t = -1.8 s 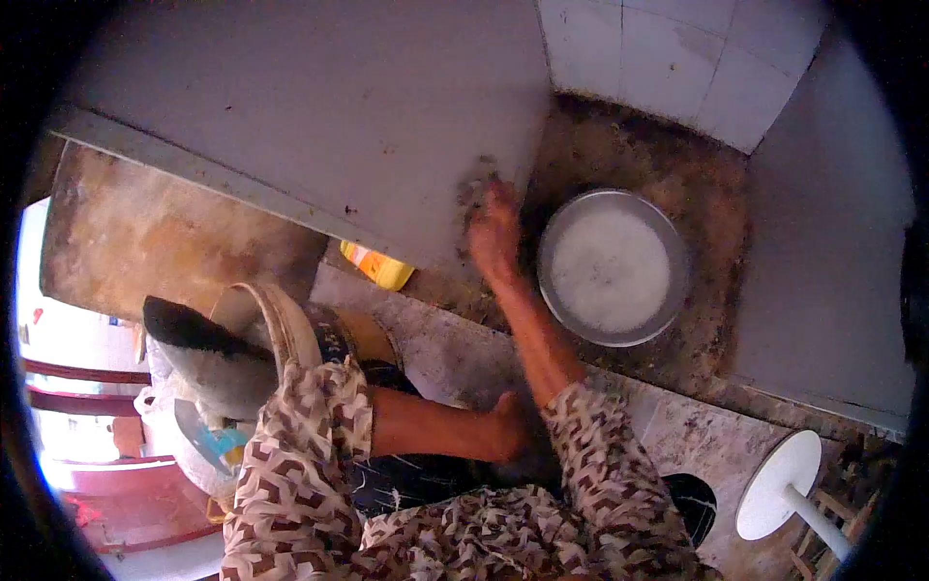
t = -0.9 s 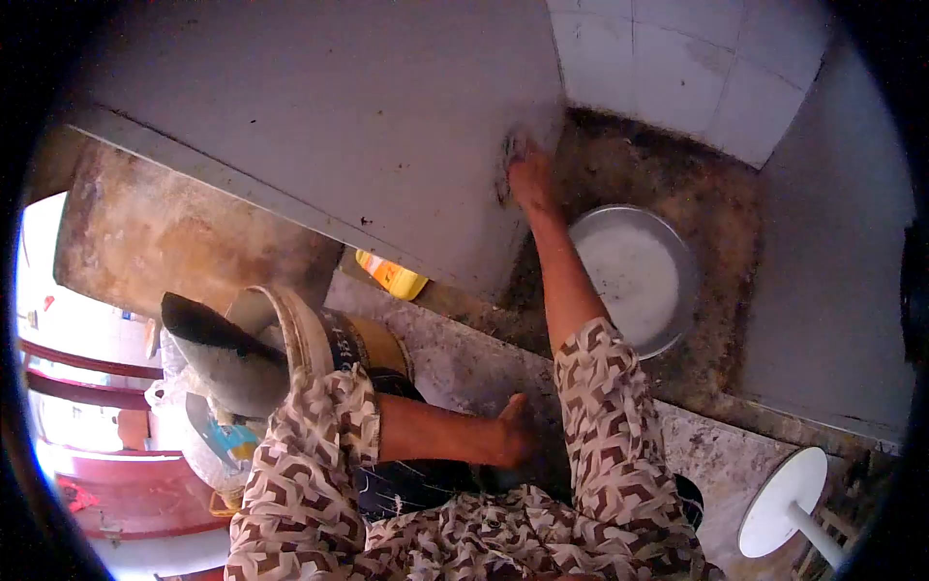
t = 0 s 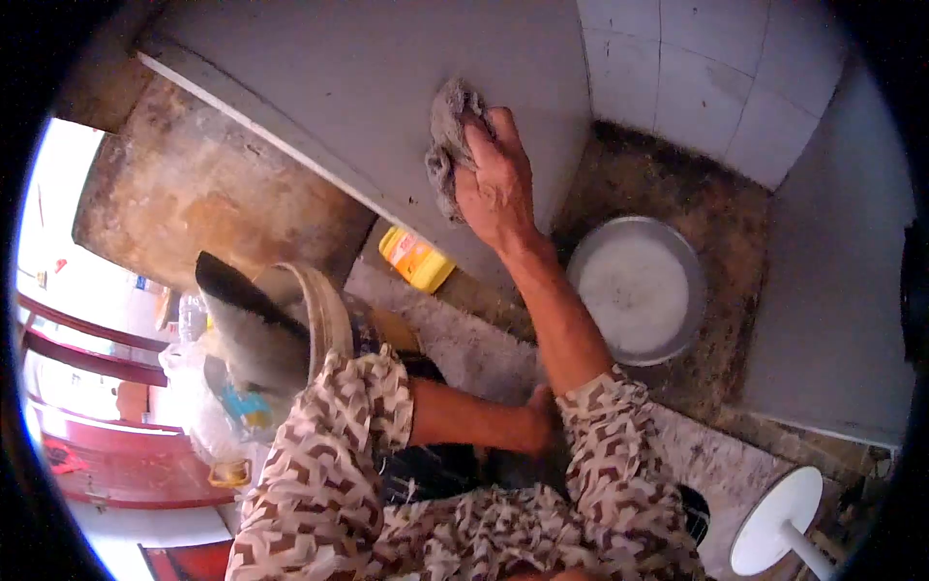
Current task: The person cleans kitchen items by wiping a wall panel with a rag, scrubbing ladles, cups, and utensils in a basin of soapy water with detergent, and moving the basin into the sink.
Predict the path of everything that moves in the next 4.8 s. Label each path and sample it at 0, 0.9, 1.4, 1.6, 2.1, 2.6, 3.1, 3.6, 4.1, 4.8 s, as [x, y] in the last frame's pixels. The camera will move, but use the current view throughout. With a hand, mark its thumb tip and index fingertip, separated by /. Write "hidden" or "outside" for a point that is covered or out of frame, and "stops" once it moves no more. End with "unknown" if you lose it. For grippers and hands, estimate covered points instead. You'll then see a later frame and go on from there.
gray cleaning rag: [453, 142] [454, 244] [396, 187] [505, 283] [536, 226] [501, 98] [525, 298] [583, 287] [660, 356] [699, 368]
left hand: [563, 384]/[592, 394] [563, 389]/[591, 398] [557, 407]/[580, 414] [549, 417]/[571, 423] [551, 424]/[570, 428] [544, 448]/[559, 445] [522, 447]/[535, 442] [549, 446]/[555, 440] [592, 422]/[588, 406] [572, 354]/[564, 379]
right hand: [467, 164]/[460, 124] [448, 258]/[449, 228] [397, 229]/[409, 179] [498, 269]/[515, 247] [519, 225]/[526, 199] [513, 125]/[521, 94] [532, 273]/[526, 271] [587, 270]/[584, 270] [649, 318]/[668, 310] [685, 336]/[700, 318]

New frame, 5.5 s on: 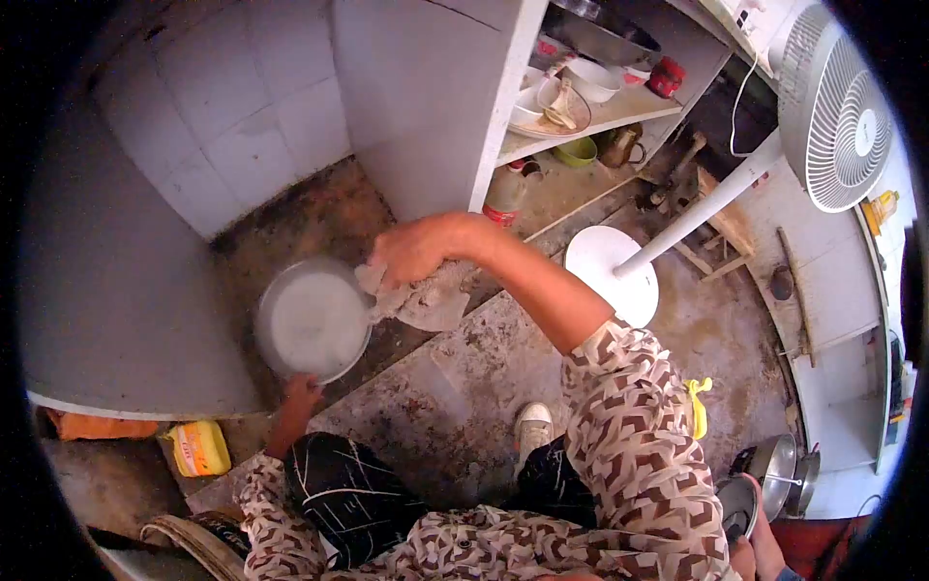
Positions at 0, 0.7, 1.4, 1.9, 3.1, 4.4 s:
gray cleaning rag: [418, 296] [532, 285] [554, 280] hidden hidden [444, 353]
round metal basin: [315, 321] [380, 369] [443, 345] hidden hidden [449, 337]
left hand: [322, 391]/[315, 379] [332, 413]/[331, 412] [387, 371]/[386, 368] [409, 339]/[403, 347] [462, 308]/[473, 330] [470, 331]/[470, 354]
right hand: [391, 292]/[402, 275] [525, 283]/[517, 276] [557, 266]/[545, 260] [518, 295]/[496, 278] [505, 106]/[484, 73] [569, 82]/[559, 66]

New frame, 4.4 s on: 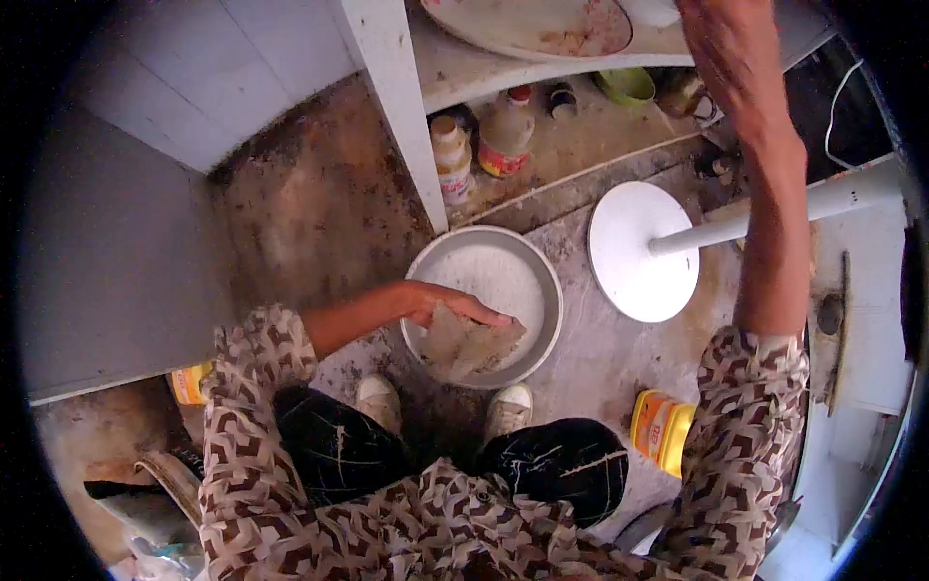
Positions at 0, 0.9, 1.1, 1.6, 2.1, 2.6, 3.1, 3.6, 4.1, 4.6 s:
gray cleaning rag: [467, 343] [415, 363] [420, 358] [445, 354] [464, 347] [483, 339] [478, 301] [485, 296] [489, 310] [506, 281]
white ladle with red floral handle: hidden [499, 293] [493, 295] [502, 283] [466, 317] [442, 302] [443, 330] [451, 329] [448, 333] [434, 303]
left hand: [503, 323]/[501, 344] [457, 377]/[438, 379] [465, 364]/[448, 376] [464, 340]/[457, 340] [468, 300]/[473, 312] [453, 306]/[459, 298] [465, 324]/[459, 331] [463, 328]/[459, 335] [461, 327]/[460, 333] [442, 306]/[438, 308]
right hand: outside [515, 307]/[515, 294] [509, 314]/[506, 302] [509, 296]/[511, 301] [470, 324]/[459, 324] [490, 333]/[486, 316] [489, 315]/[478, 296] [488, 305]/[489, 283] [497, 307]/[489, 299] [525, 296]/[520, 270]

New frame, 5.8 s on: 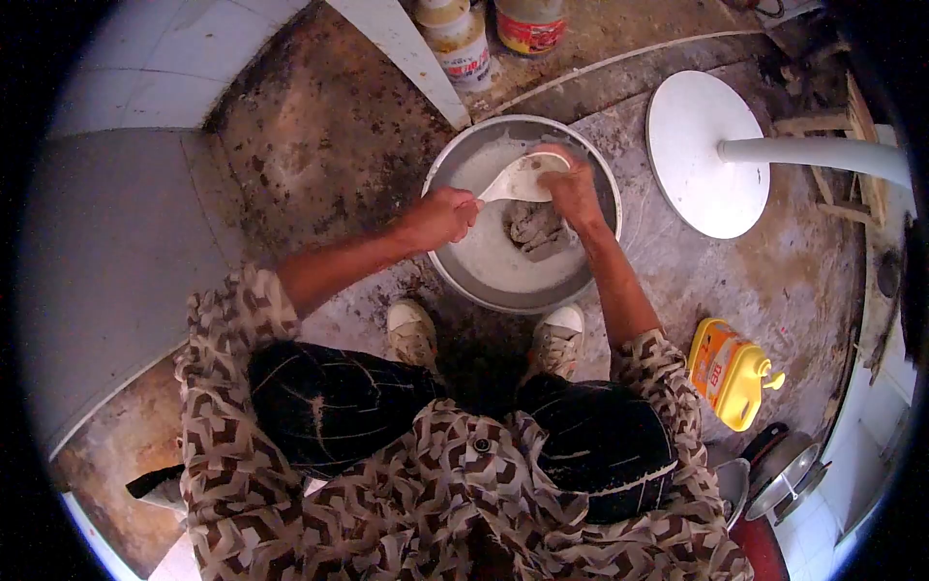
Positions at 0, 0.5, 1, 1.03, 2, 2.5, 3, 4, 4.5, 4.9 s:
gray cleaning rag: [534, 225] [534, 225] [535, 202] [534, 198] [506, 217] [512, 176] [532, 176] [509, 209] [524, 173] [511, 204]
white ladle with red floral handle: [476, 200] [461, 177] [456, 209] [457, 210] [459, 246] [467, 234] [470, 226] [473, 227] [467, 214] [471, 214]
left hand: [483, 203]/[468, 223] [464, 187]/[454, 208] [464, 211]/[460, 228] [467, 215]/[463, 231] [474, 240]/[468, 252] [484, 226]/[476, 236] [484, 227]/[477, 235] [486, 226]/[482, 231] [481, 217]/[477, 225] [485, 208]/[474, 219]
right hand: [540, 166]/[535, 153] [537, 192]/[545, 159] [554, 205]/[554, 173] [551, 200]/[550, 169] [503, 220]/[494, 206] [511, 193]/[512, 183] [532, 184]/[527, 172] [509, 202]/[510, 194] [530, 187]/[528, 174] [510, 189]/[506, 187]

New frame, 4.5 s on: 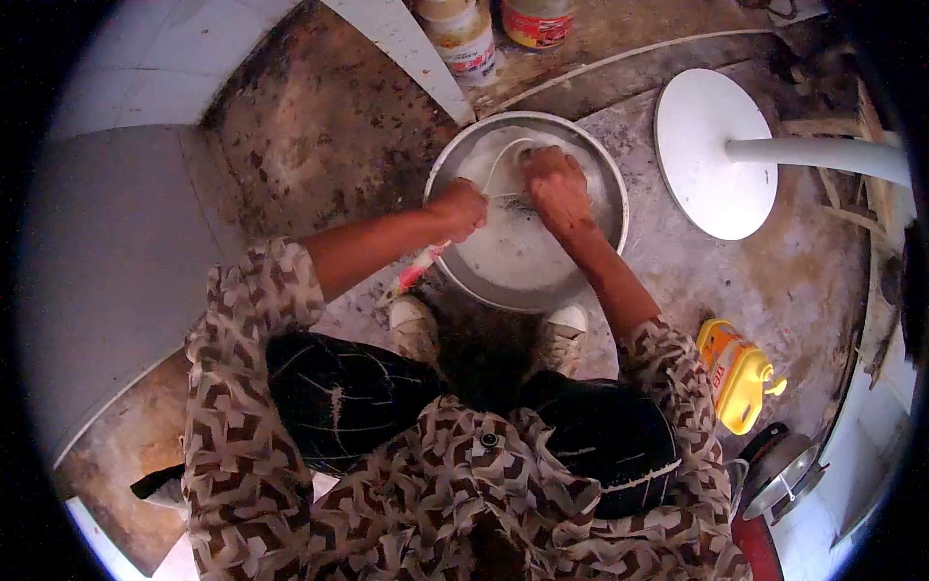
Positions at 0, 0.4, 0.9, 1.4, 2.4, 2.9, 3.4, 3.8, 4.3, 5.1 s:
gray cleaning rag: [528, 168] [515, 200] [520, 182] [521, 176] [510, 172] [544, 220] [542, 223] [542, 223] [545, 215] [548, 204]
white ladle with red floral handle: [470, 208] [474, 208] [473, 209] [476, 210] [475, 219] [472, 186] [482, 198] [483, 199] [483, 201] [472, 201]
left hand: [484, 210]/[480, 219] [488, 202]/[477, 213] [488, 208]/[482, 215] [490, 208]/[486, 217] [488, 219]/[487, 226] [479, 185]/[470, 204] [492, 197]/[481, 219] [505, 189]/[497, 207] [501, 196]/[491, 211] [484, 209]/[484, 208]
right hand: [534, 182]/[533, 169] [514, 184]/[510, 181] [517, 182]/[518, 172] [523, 167]/[523, 157] [511, 174]/[516, 167] [545, 215]/[545, 205] [557, 169]/[552, 154] [531, 186]/[536, 171] [529, 180]/[536, 174] [545, 225]/[556, 181]

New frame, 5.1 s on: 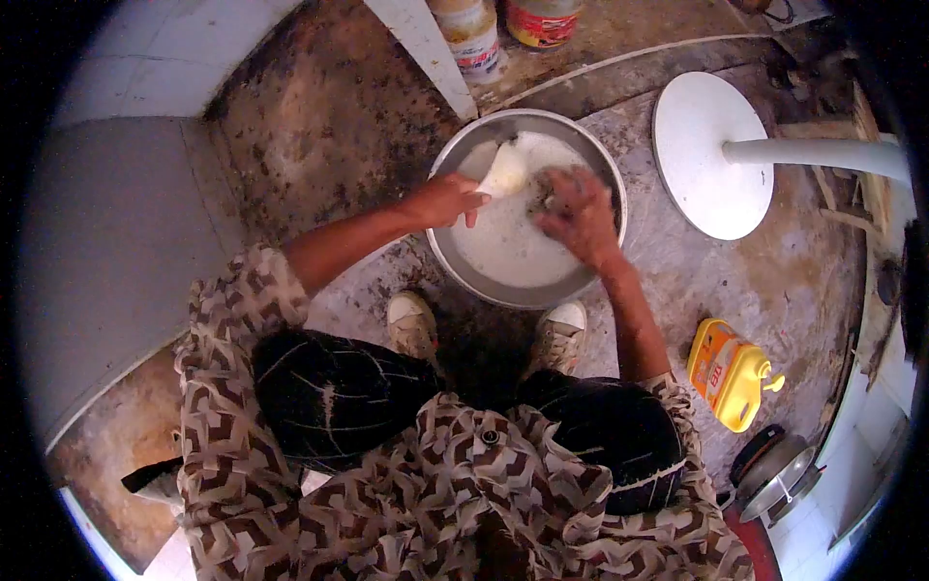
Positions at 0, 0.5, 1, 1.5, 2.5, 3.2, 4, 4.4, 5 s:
gray cleaning rag: [549, 198] [496, 187] [496, 156] [535, 167] [532, 158] [556, 204] [495, 186] [554, 176] [579, 212]
white ladle with red floral handle: [473, 195] [456, 223] [459, 214] [478, 223] [472, 218] [497, 208] [480, 209] [474, 197] [460, 177]
left hand: [485, 202]/[485, 201] [499, 210]/[501, 208] [498, 201]/[496, 203] [515, 213]/[513, 211] [509, 187]/[503, 199] [507, 217]/[493, 211] [486, 205]/[487, 210] [471, 208]/[472, 213] [444, 191]/[441, 194]
right hand: [545, 219]/[556, 176] [506, 215]/[510, 180] [504, 175]/[508, 146] [539, 180]/[541, 168] [536, 171]/[539, 149] [562, 172]/[563, 159] [509, 215]/[498, 184] [572, 203]/[560, 173] [502, 232]/[497, 206]

